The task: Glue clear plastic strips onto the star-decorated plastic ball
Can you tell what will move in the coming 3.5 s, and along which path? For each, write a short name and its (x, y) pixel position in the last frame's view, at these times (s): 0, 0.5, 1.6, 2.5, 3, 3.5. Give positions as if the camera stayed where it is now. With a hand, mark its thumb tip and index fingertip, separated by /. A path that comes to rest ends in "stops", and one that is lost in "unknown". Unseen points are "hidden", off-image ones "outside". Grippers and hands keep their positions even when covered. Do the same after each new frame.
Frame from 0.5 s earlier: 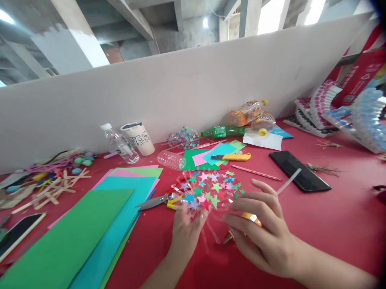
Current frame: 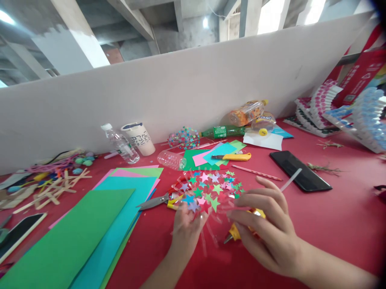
star-decorated clear plastic ball: (203, 201) (195, 195) (199, 200) stops
left hand: (202, 213)/(198, 208) (204, 203)/(196, 199) (207, 205)/(194, 205) (200, 218)/(194, 212) (202, 212)/(192, 195) unknown
right hand: (244, 220)/(232, 217) (244, 213)/(233, 212) (230, 215)/(223, 221) (251, 211)/(241, 208) (247, 210)/(239, 212) (234, 220)/(228, 223)

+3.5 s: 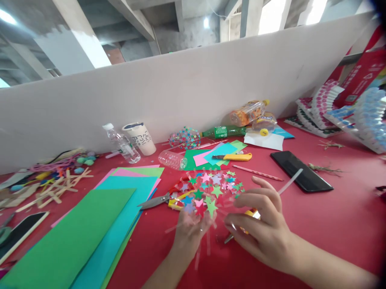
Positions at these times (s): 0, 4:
right hand: (235, 220)/(229, 223) (246, 213)/(235, 210)

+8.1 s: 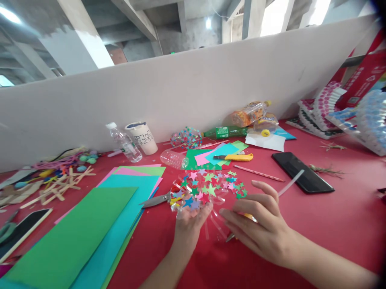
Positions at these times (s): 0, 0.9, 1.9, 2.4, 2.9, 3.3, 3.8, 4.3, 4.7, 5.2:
star-decorated clear plastic ball: (202, 197) (212, 202) (211, 201) (209, 199) (205, 197) (207, 199) (208, 200) (208, 199) (209, 199) (206, 199)
left hand: (208, 204)/(205, 202) (207, 213)/(207, 207) (203, 211)/(204, 207) (200, 213)/(211, 211) (207, 207)/(203, 204) (209, 209)/(206, 200) (211, 208)/(202, 193) (208, 207)/(201, 194) (211, 209)/(210, 205) (210, 207)/(207, 203)
right hand: (235, 217)/(225, 217) (242, 226)/(227, 230) (238, 218)/(233, 219) (233, 222)/(229, 223) (241, 217)/(238, 221) (239, 214)/(229, 216) (237, 217)/(229, 215) (236, 217)/(227, 215) (242, 223)/(233, 227) (239, 219)/(236, 219)

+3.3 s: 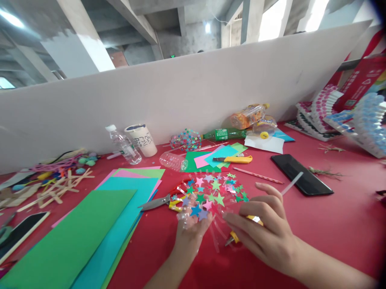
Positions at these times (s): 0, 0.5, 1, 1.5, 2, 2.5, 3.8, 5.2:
left hand: (209, 212)/(205, 203) (210, 211)/(202, 195) (208, 210)/(200, 196) (210, 212)/(209, 208) (210, 210)/(206, 205) (206, 216)/(206, 212) (208, 211)/(209, 209) (212, 211)/(204, 200)
right hand: (239, 218)/(228, 219) (237, 221)/(228, 218) (236, 220)/(227, 218) (241, 226)/(232, 231) (238, 222)/(235, 223) (238, 219)/(233, 221) (236, 225)/(228, 223) (241, 225)/(233, 226)

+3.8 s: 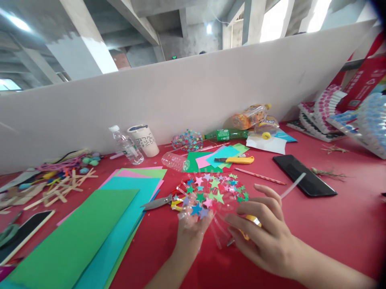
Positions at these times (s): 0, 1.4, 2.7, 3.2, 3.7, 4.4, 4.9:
left hand: (210, 211)/(211, 210) (214, 211)/(205, 200) unknown
right hand: (238, 225)/(229, 223) (243, 225)/(235, 226) (244, 237)/(236, 242) (242, 233)/(233, 236) (233, 230)/(225, 229) (233, 230)/(225, 227) (236, 227)/(232, 230)

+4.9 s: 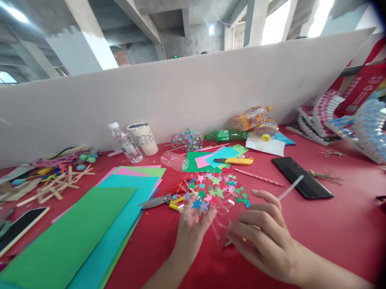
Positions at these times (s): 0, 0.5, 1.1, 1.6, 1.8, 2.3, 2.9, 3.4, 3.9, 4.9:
star-decorated clear plastic ball: (209, 197) (214, 200) (210, 197) (210, 197) (207, 195) (210, 197) (218, 201) (219, 203) (215, 201) (213, 198)
right hand: (236, 227)/(232, 230) (237, 226)/(234, 230) (237, 228)/(237, 230) (234, 226)/(226, 222) (229, 230)/(223, 221) (232, 229)/(225, 225) (242, 231)/(232, 235) (241, 229)/(231, 232) (241, 223)/(237, 225) (237, 220)/(231, 221)

